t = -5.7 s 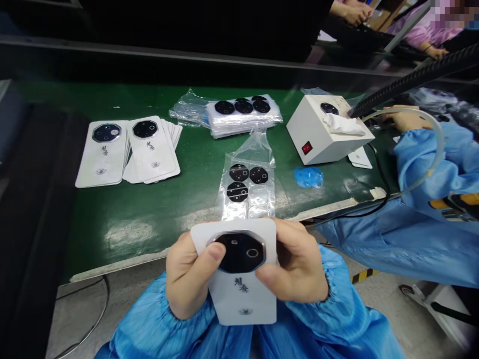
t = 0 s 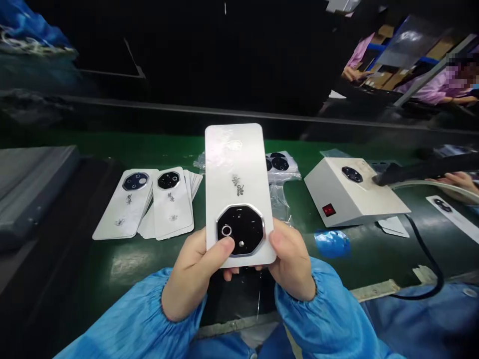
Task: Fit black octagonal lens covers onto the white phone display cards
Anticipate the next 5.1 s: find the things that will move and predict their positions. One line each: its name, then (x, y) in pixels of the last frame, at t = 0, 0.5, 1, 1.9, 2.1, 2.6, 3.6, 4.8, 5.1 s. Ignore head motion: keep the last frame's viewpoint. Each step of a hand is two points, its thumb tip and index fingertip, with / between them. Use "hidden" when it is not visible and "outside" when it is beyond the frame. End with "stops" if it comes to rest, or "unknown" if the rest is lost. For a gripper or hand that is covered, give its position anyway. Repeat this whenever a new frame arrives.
white phone display card with black octagonal lens cover: (237, 189) (240, 189) (238, 194) (203, 216) (206, 218) (216, 218) (217, 226) hidden hidden
left hand: (233, 238)/(237, 257) (238, 231)/(246, 254) (244, 254)/(237, 279) (241, 253)/(237, 276) (239, 253)/(239, 273) (238, 252)/(241, 274) (236, 253)/(239, 276) (260, 317)/(240, 275) (255, 296)/(240, 275)
right hand: (266, 230)/(246, 249) (260, 232)/(250, 242) (252, 250)/(242, 239) (251, 250)/(242, 232) (252, 251)/(241, 231) (251, 257)/(241, 233) (244, 269)/(232, 242) (239, 272)/(236, 262) (244, 278)/(239, 260)

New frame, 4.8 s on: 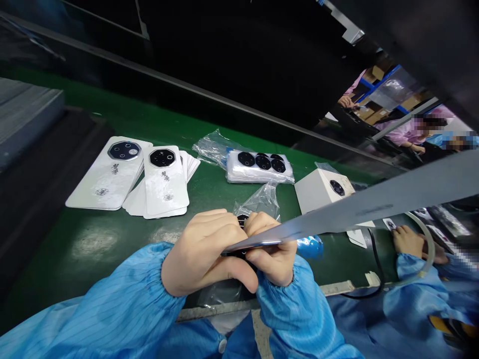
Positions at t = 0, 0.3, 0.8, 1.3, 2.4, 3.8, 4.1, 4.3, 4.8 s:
white phone display card with black octagonal lens cover: (307, 225) (301, 252) (293, 197) (295, 197) (285, 195) (202, 224) stops
left hand: (278, 292)/(246, 258) (265, 276)/(245, 259) (258, 251)/(234, 247) (240, 253)/(219, 290) (250, 257)/(233, 318) unknown
right hand: (245, 255)/(243, 246) (251, 261)/(247, 245) (262, 232)/(263, 219) (260, 228)/(266, 215) (256, 228)/(258, 214) unknown

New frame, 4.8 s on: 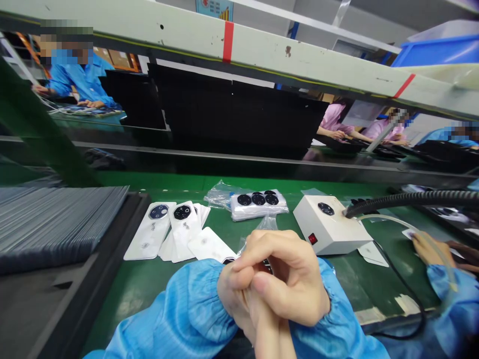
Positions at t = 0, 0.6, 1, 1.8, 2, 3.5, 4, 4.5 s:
left hand: (237, 257)/(241, 265) (248, 247)/(243, 269) (251, 255)/(241, 273) (234, 248)/(240, 268) (236, 244)/(234, 259) (221, 224)/(221, 333) unknown
right hand: (254, 278)/(231, 281) (252, 276)/(251, 276) (252, 279)/(244, 288) (252, 266)/(248, 274) (259, 263)/(248, 266) (402, 224)/(288, 222) (291, 220)/(217, 231) (453, 313)/(384, 276)

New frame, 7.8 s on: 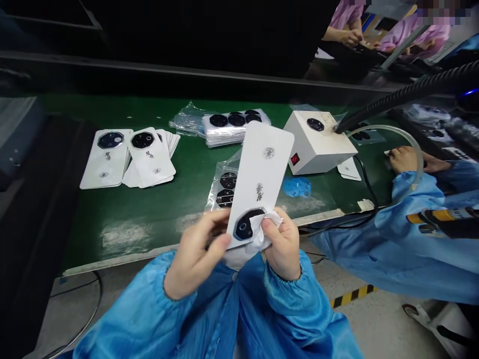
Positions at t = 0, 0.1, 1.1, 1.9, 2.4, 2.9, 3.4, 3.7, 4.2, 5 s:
white phone display card with black octagonal lens cover: (258, 187) (263, 184) (267, 195) (245, 240) (241, 247) (246, 250) (248, 249) (244, 250) (253, 252) (259, 254)
white wiping cloth: (258, 235) (257, 233) (258, 221) (258, 248) (258, 252) (263, 256) (292, 226) (258, 253) (256, 254) (264, 256)
left hand: (229, 228)/(239, 205) (237, 236)/(241, 237) (234, 225)/(239, 232) (246, 245)/(254, 238) (233, 245)/(239, 258) (232, 251)/(243, 262) (227, 231)/(222, 245) (232, 236)/(225, 250) (237, 251)/(250, 261) (244, 254)/(239, 266)
right hand: (264, 219)/(258, 221) (263, 219)/(261, 220) (252, 213)/(273, 192) (260, 239)/(251, 241) (251, 245)/(249, 253) (252, 249)/(250, 260) (296, 222)/(308, 200) (277, 243)/(257, 251) (256, 252)/(247, 258) (255, 254)/(259, 264)

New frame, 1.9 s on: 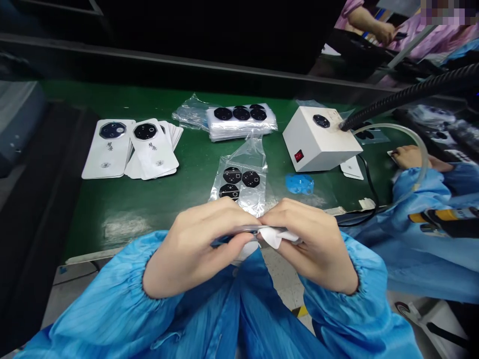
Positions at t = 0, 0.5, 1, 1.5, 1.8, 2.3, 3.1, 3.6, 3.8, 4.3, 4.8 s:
white phone display card with black octagonal lens cover: (258, 229) (254, 236) (255, 240) (258, 239) (254, 238) (260, 241) (262, 243) (264, 247) (256, 241) (251, 247) (261, 227)
white wiping cloth: (269, 238) (269, 242) (272, 247) (305, 216) (269, 241) (263, 245) (269, 246) (268, 251) (260, 251) (264, 259) (273, 245)
left hand: (252, 237)/(261, 231) (239, 237)/(245, 250) (238, 243)/(249, 254) (233, 224)/(228, 237) (238, 229)/(231, 242) (243, 243)/(257, 253) (249, 246)/(245, 259) (252, 252)/(251, 265) (242, 245)/(246, 259) (239, 248)/(249, 257) (242, 218)/(243, 228)
right hand: (265, 233)/(257, 234) (258, 238)/(255, 246) (258, 241)/(256, 252) (303, 216)/(318, 194) (284, 236)/(265, 244) (262, 244)/(253, 250) (261, 247)/(264, 256) (264, 248)/(270, 265) (265, 248)/(256, 248) (275, 254)/(269, 260) (277, 228)/(273, 234)

